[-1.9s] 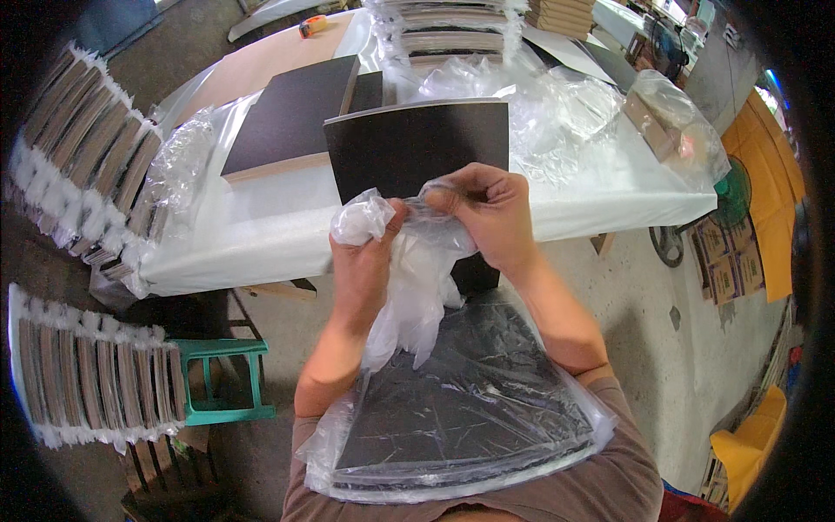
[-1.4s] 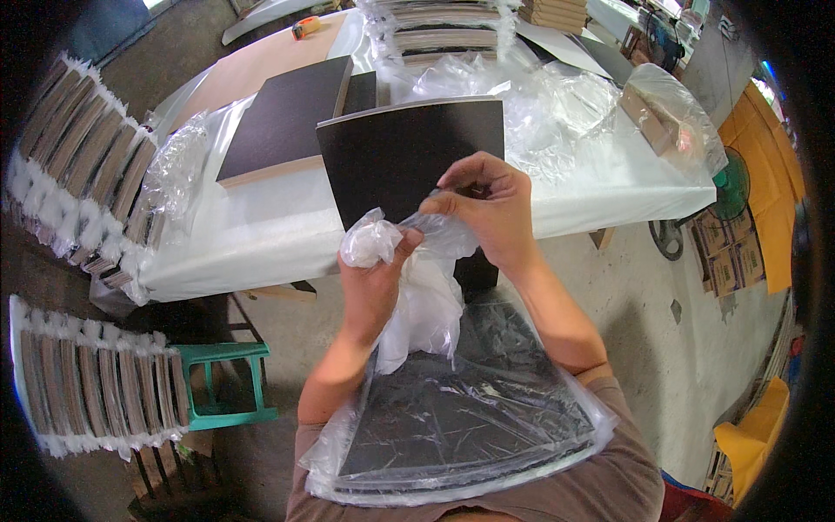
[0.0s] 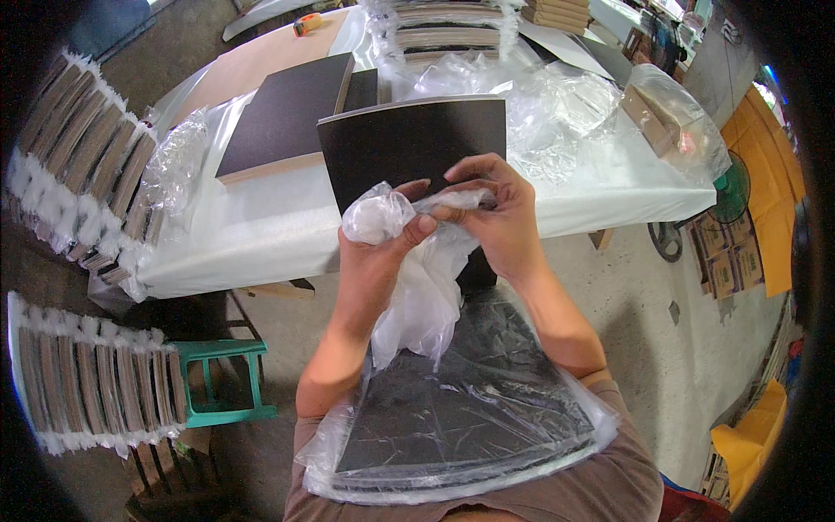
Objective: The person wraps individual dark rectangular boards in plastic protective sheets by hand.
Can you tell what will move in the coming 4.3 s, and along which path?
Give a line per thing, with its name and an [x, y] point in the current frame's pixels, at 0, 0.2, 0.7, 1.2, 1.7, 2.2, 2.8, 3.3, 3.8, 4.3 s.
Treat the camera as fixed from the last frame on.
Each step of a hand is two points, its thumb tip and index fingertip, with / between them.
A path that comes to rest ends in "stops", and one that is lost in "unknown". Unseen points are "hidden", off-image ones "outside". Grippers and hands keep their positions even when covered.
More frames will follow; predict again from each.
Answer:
bunched bundle of plastic bags: [377, 217] [377, 221] [367, 216] [235, 281] [282, 277] [317, 274] [329, 262] [330, 276] [335, 277] [361, 337]
clear plastic bag: [437, 248] [439, 248] [438, 254] [403, 269] [421, 335] [440, 223] [413, 171] [428, 185] [419, 193] [461, 396]
dark board with white back: [411, 157] [411, 157] [411, 157] [411, 157] [411, 157] [411, 157] [411, 157] [421, 238] [419, 213] [464, 408]
left hand: [431, 214]/[423, 199] [422, 222]/[417, 207] [404, 238]/[409, 215] [310, 244]/[329, 230] [306, 252]/[311, 227] [343, 267]/[338, 233] [328, 193]/[324, 155] [316, 192]/[322, 186] [348, 280]/[347, 270] [371, 348]/[372, 333]
right hand: [441, 204]/[454, 176] [438, 211]/[448, 203] [466, 169]/[478, 192] [526, 218]/[494, 186] [510, 368]/[455, 342] [553, 287]/[505, 199] [502, 140]/[504, 106] [552, 173]/[544, 133] [511, 249]/[511, 238] [512, 302]/[507, 288]

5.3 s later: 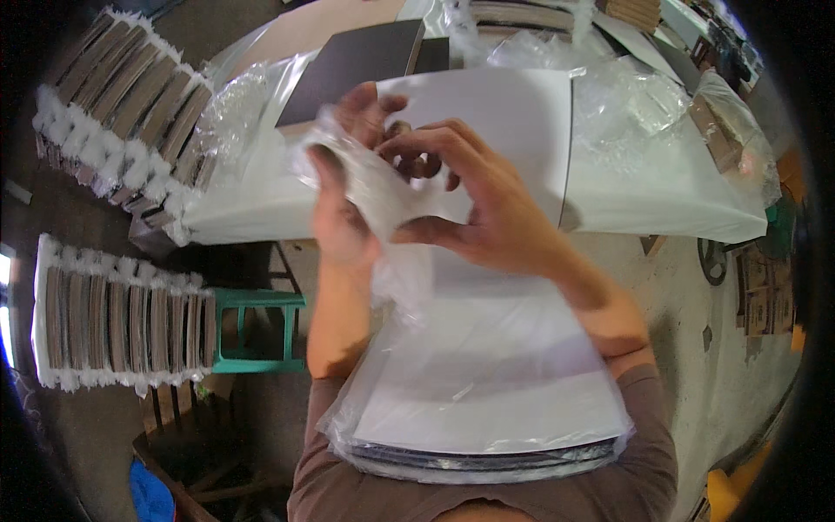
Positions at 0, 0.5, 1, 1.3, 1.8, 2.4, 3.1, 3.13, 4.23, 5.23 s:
bunched bundle of plastic bags: [365, 189] [437, 193] [463, 170] [383, 156] [466, 170] [461, 175] [439, 172] [434, 169] [380, 249] [369, 254]
clear plastic bag: hidden hidden [480, 267] [503, 223] [519, 239] [511, 239] [508, 240] [509, 240] [539, 250] [480, 195]
left hand: [298, 150]/[364, 92] [441, 170]/[442, 154] [494, 181]/[493, 164] [417, 154]/[427, 159] [505, 177]/[498, 173] [508, 173]/[504, 155] [484, 160]/[478, 171] [480, 160]/[474, 171] [366, 215]/[388, 205] [377, 197]/[380, 164]
right hand: [400, 228]/[404, 166] [481, 179]/[494, 154] [486, 166]/[492, 176] [538, 144]/[539, 142] [521, 166]/[527, 140] [520, 156]/[520, 159] [521, 154]/[528, 156] [523, 153]/[530, 156] [632, 233]/[589, 201] [601, 207]/[567, 152]

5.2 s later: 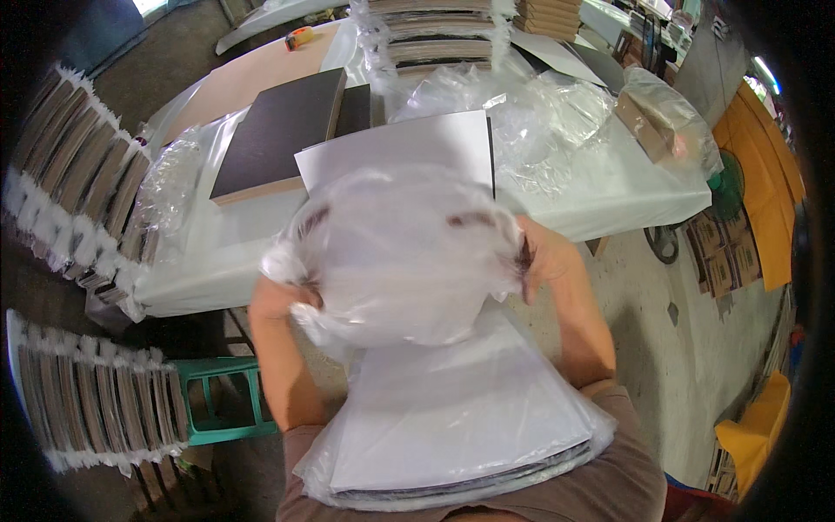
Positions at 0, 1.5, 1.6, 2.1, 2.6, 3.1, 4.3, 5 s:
bunched bundle of plastic bags: [311, 324] [344, 350] [343, 333] [317, 302] [377, 283] [309, 296] [240, 342] [405, 216]
clear plastic bag: [402, 254] [471, 432] [462, 424] [459, 415] stops
clear plastic bag: hidden hidden hidden hidden [405, 225] [386, 232] [441, 259] [456, 261]
dark board with white back: [402, 154] [470, 438] [461, 431] [459, 415] stops
left hand: [308, 268]/[307, 233] [360, 356]/[357, 342] [355, 335]/[354, 330] [258, 269]/[281, 217] [381, 252]/[384, 248] [219, 259]/[234, 265] [169, 346]/[174, 361] [455, 227]/[444, 208]
right hand: [525, 240]/[487, 189] [531, 341]/[521, 326] [511, 323]/[509, 311] [426, 293]/[426, 248] [414, 218]/[418, 197] [481, 191]/[484, 177] [550, 180]/[549, 163] [462, 201]/[467, 185]

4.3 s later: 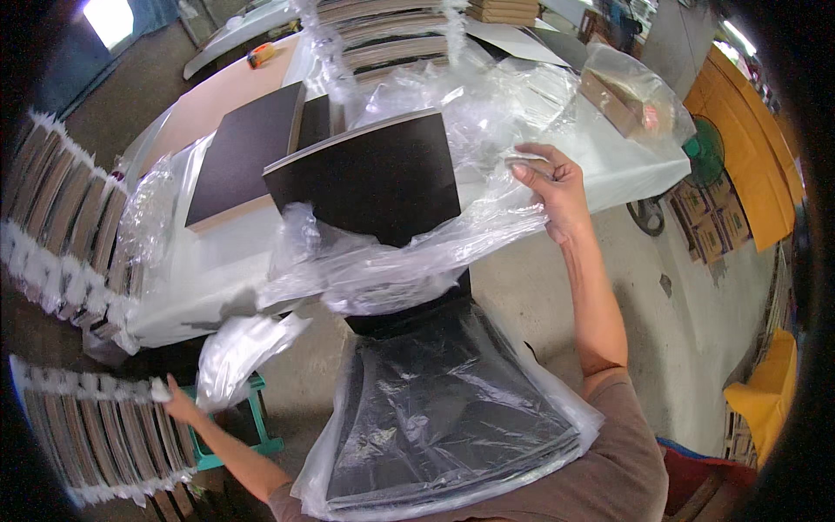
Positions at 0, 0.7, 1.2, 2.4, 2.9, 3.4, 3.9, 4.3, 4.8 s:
bunched bundle of plastic bags: [235, 355] [366, 220] [346, 220] [363, 235] [348, 239] [370, 207] [387, 218] [346, 212] hidden
clear plastic bag: [411, 258] [421, 258] [428, 256] [427, 270] [425, 249] [426, 268] [448, 283] [443, 291] [455, 255]
left hand: [168, 364]/[174, 379] [415, 226]/[405, 208] [405, 225]/[394, 209] [394, 228]/[397, 231] [380, 228]/[386, 238] [413, 213]/[403, 197] [430, 232]/[411, 216] [379, 203]/[371, 192] [348, 255]/[342, 243]
right hand: [513, 169]/[512, 153] [420, 200]/[424, 183] [432, 207]/[437, 181] [418, 201]/[435, 214] [430, 204]/[436, 171] [438, 191]/[443, 203] [446, 211]/[448, 173] [413, 188]/[410, 204] [530, 121]/[519, 149]

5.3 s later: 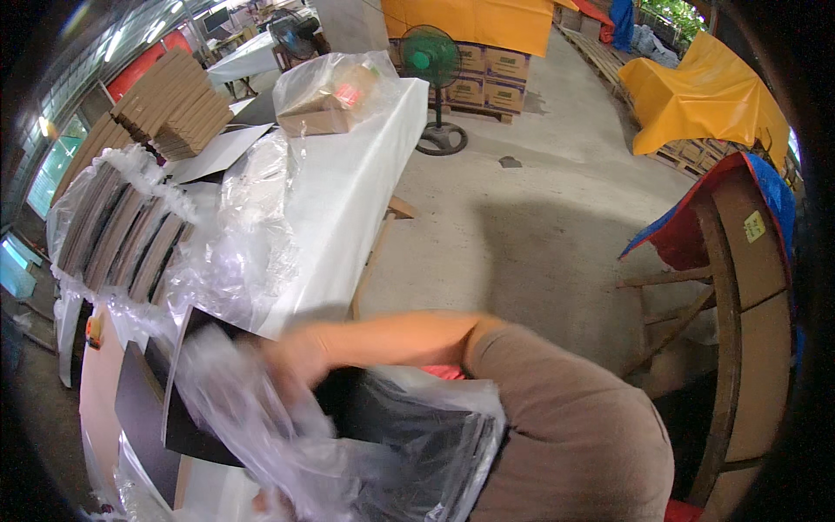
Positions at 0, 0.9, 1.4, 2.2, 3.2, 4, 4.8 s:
bunched bundle of plastic bags: hidden [291, 488] [277, 486] hidden [231, 505] [216, 461] [238, 439]
clear plastic bag: [261, 431] [206, 409] [221, 410] [369, 402] [402, 480] stops
clear plastic bag: hidden hidden hidden hidden hidden [254, 431] [233, 400]
dark board with white back: [228, 391] [228, 391] [273, 411] [369, 402] [402, 480] stops
left hand: [276, 458]/[261, 447] [206, 465]/[170, 457] [215, 489]/[194, 482] [336, 470]/[335, 462] [181, 502]/[171, 448] [227, 441]/[226, 437] [232, 424]/[229, 427]
right hand: [306, 437]/[273, 433] [225, 321]/[199, 306] [242, 309]/[228, 304] [370, 347]/[361, 347] [228, 457]/[212, 438] [213, 377]/[212, 373] [217, 377]/[195, 343]

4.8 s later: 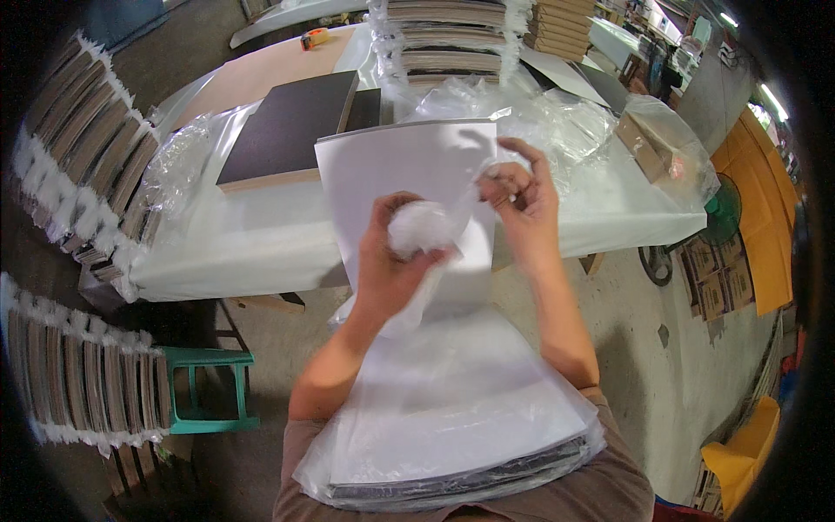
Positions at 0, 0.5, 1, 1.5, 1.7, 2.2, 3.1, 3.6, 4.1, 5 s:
bunched bundle of plastic bags: [419, 230] [378, 220] [378, 211] [374, 215] [378, 224] [382, 225] [339, 296] [319, 332] [326, 278] [337, 315]
clear plastic bag: [467, 209] [431, 240] [429, 254] [433, 263] [434, 267] [432, 266] [469, 292] [404, 259] [411, 152] [433, 342]
dark board with white back: [404, 176] [404, 176] [404, 176] [404, 176] [404, 176] [404, 176] [404, 176] [404, 176] [404, 176] [433, 340]
left hand: [437, 217]/[427, 215] [401, 223]/[405, 229] [429, 222]/[418, 202] [430, 223]/[411, 194] [433, 234]/[414, 207] [409, 227]/[408, 220] [361, 304]/[364, 275] [345, 295]/[345, 266] [317, 174]/[319, 134] [349, 316]/[347, 315]
right hand: [485, 183]/[501, 147] [440, 194]/[447, 150] [439, 208]/[446, 179] [433, 213]/[436, 179] [434, 218]/[438, 184] [437, 214]/[430, 209] [489, 318]/[471, 299] [502, 317]/[454, 260] [506, 140]/[501, 108] [514, 308]/[503, 293]

